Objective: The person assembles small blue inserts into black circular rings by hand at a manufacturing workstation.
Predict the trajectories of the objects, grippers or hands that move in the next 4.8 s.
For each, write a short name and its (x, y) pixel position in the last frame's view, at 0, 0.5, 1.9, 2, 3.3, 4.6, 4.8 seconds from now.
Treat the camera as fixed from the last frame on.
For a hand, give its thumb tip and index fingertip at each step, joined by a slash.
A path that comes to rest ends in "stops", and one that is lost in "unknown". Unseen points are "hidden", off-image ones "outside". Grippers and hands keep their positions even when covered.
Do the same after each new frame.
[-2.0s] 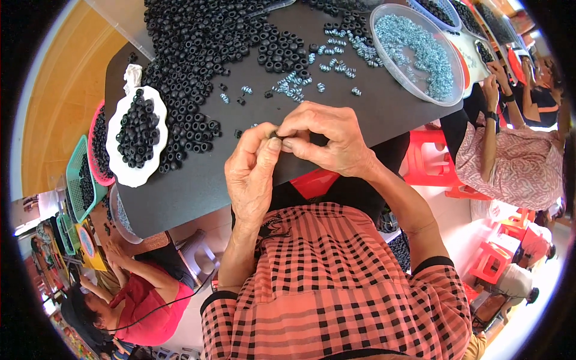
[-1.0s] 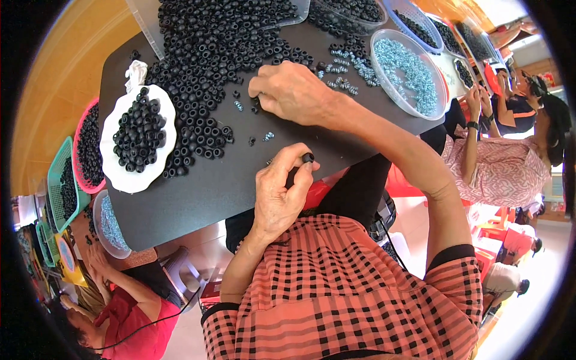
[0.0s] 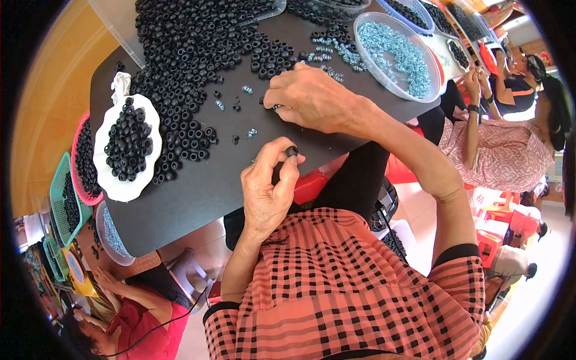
black round ring: (292, 151) (281, 146) (278, 145) (281, 146) (304, 178) (291, 173) (289, 171)
small black plug: (236, 139) (236, 139) (236, 139) (236, 139) (236, 139) (236, 126) (247, 132)
small blue spring insert: (276, 107) (290, 125) (283, 143) (282, 146) hidden hidden hidden
left hand: (291, 160)/(291, 147) (282, 154)/(282, 140) (279, 151)/(277, 138) (282, 152)/(283, 139) (301, 185)/(300, 168) (290, 180)/(293, 166) (288, 180)/(290, 166)
right hand: (281, 112)/(277, 106) (299, 123)/(286, 117) (292, 144)/(282, 135) (292, 141)/(283, 131) (268, 116)/(257, 111) (248, 124)/(238, 119) (258, 136)/(250, 127)

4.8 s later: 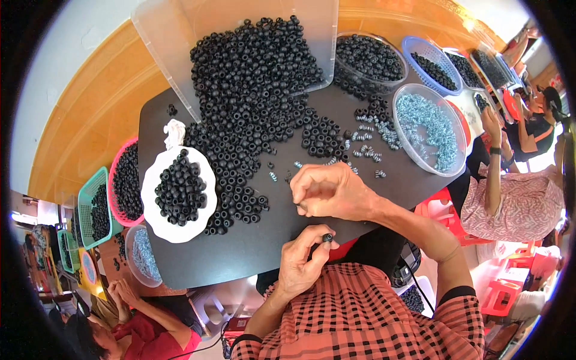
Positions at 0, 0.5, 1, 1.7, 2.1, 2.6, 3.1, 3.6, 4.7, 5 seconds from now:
black round ring: (328, 238) (315, 230) (318, 220) (316, 213) (315, 212) (316, 207) (320, 210) (323, 213) stops
small black plug: (298, 205) (325, 214) (328, 220) (327, 216) (328, 215) (329, 207) (332, 212) (328, 214) hidden hidden
left hand: (326, 245)/(329, 234) (316, 235)/(321, 225) (318, 225)/(321, 215) (315, 217)/(317, 207) (316, 215)/(319, 207) (312, 212)/(319, 203) (316, 213)/(325, 206) (320, 216)/(325, 206) (317, 218)/(324, 208) (314, 216)/(322, 208)
right hand: (306, 209)/(301, 202) (330, 217)/(325, 212) (334, 220)/(330, 217) (330, 216)/(326, 212) (331, 214)/(329, 210) (335, 209)/(332, 203) (337, 209)/(332, 205) (336, 212)/(329, 211) (327, 218)/(324, 208) (324, 217)/(322, 207)

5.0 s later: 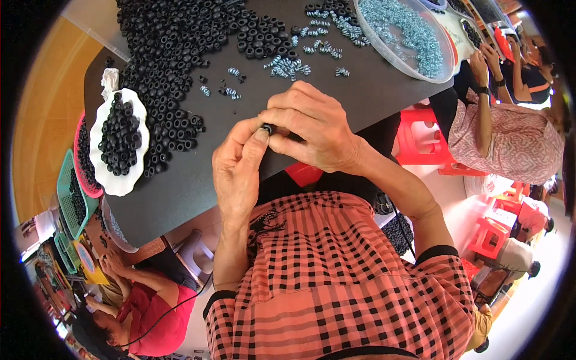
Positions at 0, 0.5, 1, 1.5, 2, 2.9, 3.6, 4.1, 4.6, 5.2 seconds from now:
black round ring: (267, 129) (270, 129) (268, 125) (285, 72) hidden hidden hidden hidden hidden hidden
black round ring: hidden hidden hidden hidden hidden (223, 101) (266, 127) stops
left hand: (259, 132)/(269, 120) (257, 131)/(269, 126) (255, 126)/(268, 123) (232, 136)/(255, 128) (254, 128)/(277, 129) (235, 127)/(243, 112) (264, 133)/(264, 119) (265, 132)/(271, 122) stops
right hand: (273, 132)/(263, 116) (271, 134)/(264, 115) (271, 133)/(262, 110) (288, 78)/(289, 57) (237, 17)/(230, 7) (234, 107)/(216, 97) (284, 132)/(279, 123) (304, 93)/(303, 83) (302, 93)/(303, 85) (303, 92)/(302, 88)

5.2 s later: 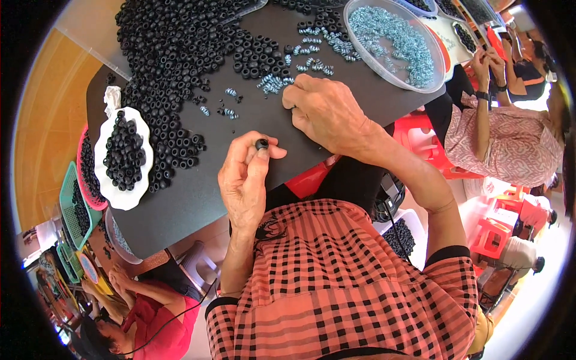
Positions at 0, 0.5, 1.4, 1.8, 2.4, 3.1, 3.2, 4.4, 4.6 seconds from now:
black round ring: (262, 144) (257, 138) (256, 153) (246, 147) (262, 139) (266, 142) (267, 142) (265, 146) (263, 146)
small blue spring insert: hidden hidden hidden (245, 138) (269, 138) hidden hidden hidden hidden
left hand: (261, 148)/(267, 137) (255, 144)/(264, 132) (257, 159)/(259, 148) (244, 153)/(253, 139) (263, 143)/(265, 131) (263, 148)/(267, 134) (264, 148)/(268, 134) (265, 152)/(266, 143) (263, 152)/(266, 143)
right hand: (298, 109)/(296, 105) (273, 125)/(269, 121) (204, 125)/(195, 125) (256, 136)/(244, 133) (277, 141)/(270, 134) (279, 139)/(274, 135) (279, 140)/(274, 136) (205, 98)/(196, 95) (209, 95)/(195, 92)

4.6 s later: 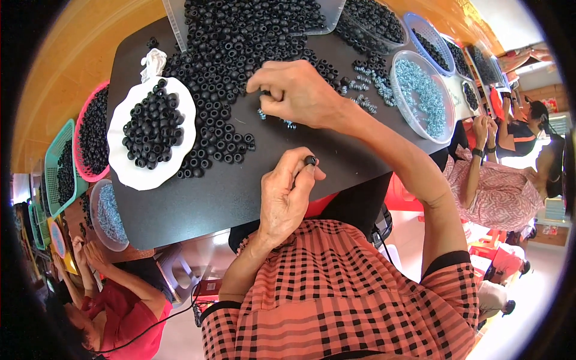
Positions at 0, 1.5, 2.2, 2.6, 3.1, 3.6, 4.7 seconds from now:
small black plug: (265, 93) (316, 150) (314, 153) (311, 157) (316, 150) (317, 145) hidden
left hand: (310, 166)/(313, 159) (300, 160)/(302, 149) (300, 160)/(306, 146) (302, 161)/(306, 150) (304, 157)/(314, 145) (302, 155)/(311, 141) (299, 154)/(308, 146)
right hand: (268, 98)/(256, 90) (318, 159)/(317, 149) (320, 154)/(313, 148) (320, 156)/(316, 151) (320, 156)/(318, 145) (325, 157)/(321, 136) (304, 159)/(307, 134)

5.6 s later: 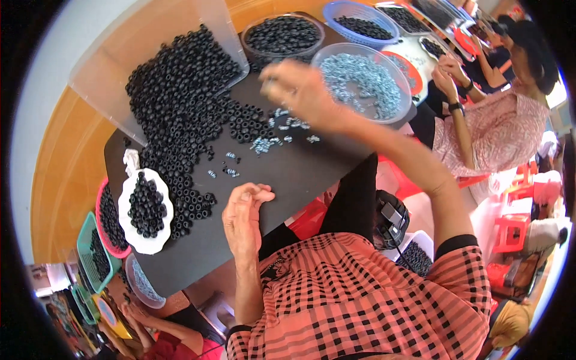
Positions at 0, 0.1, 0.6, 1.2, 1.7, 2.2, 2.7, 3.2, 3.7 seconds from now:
black round ring: (267, 85) (279, 32) hidden hidden hidden hidden hidden hidden hidden
black round ring: hidden hidden hidden hidden hidden (206, 147) (245, 186) stops
left hand: (242, 193)/(256, 186) (246, 192)/(261, 186) (254, 191)/(270, 189) (259, 191)/(273, 188) (260, 189)/(274, 187) (257, 190)/(271, 187) (241, 192)/(238, 179) (252, 192)/(244, 178) (249, 191)/(244, 179)
right hand: (268, 93)/(267, 80) (280, 39)/(281, 29) (222, 141)/(212, 138) (211, 145)/(203, 141) (214, 149)/(205, 146) (212, 153)/(203, 150) (254, 185)/(248, 181) (262, 188)/(256, 179) (262, 188)/(256, 181)

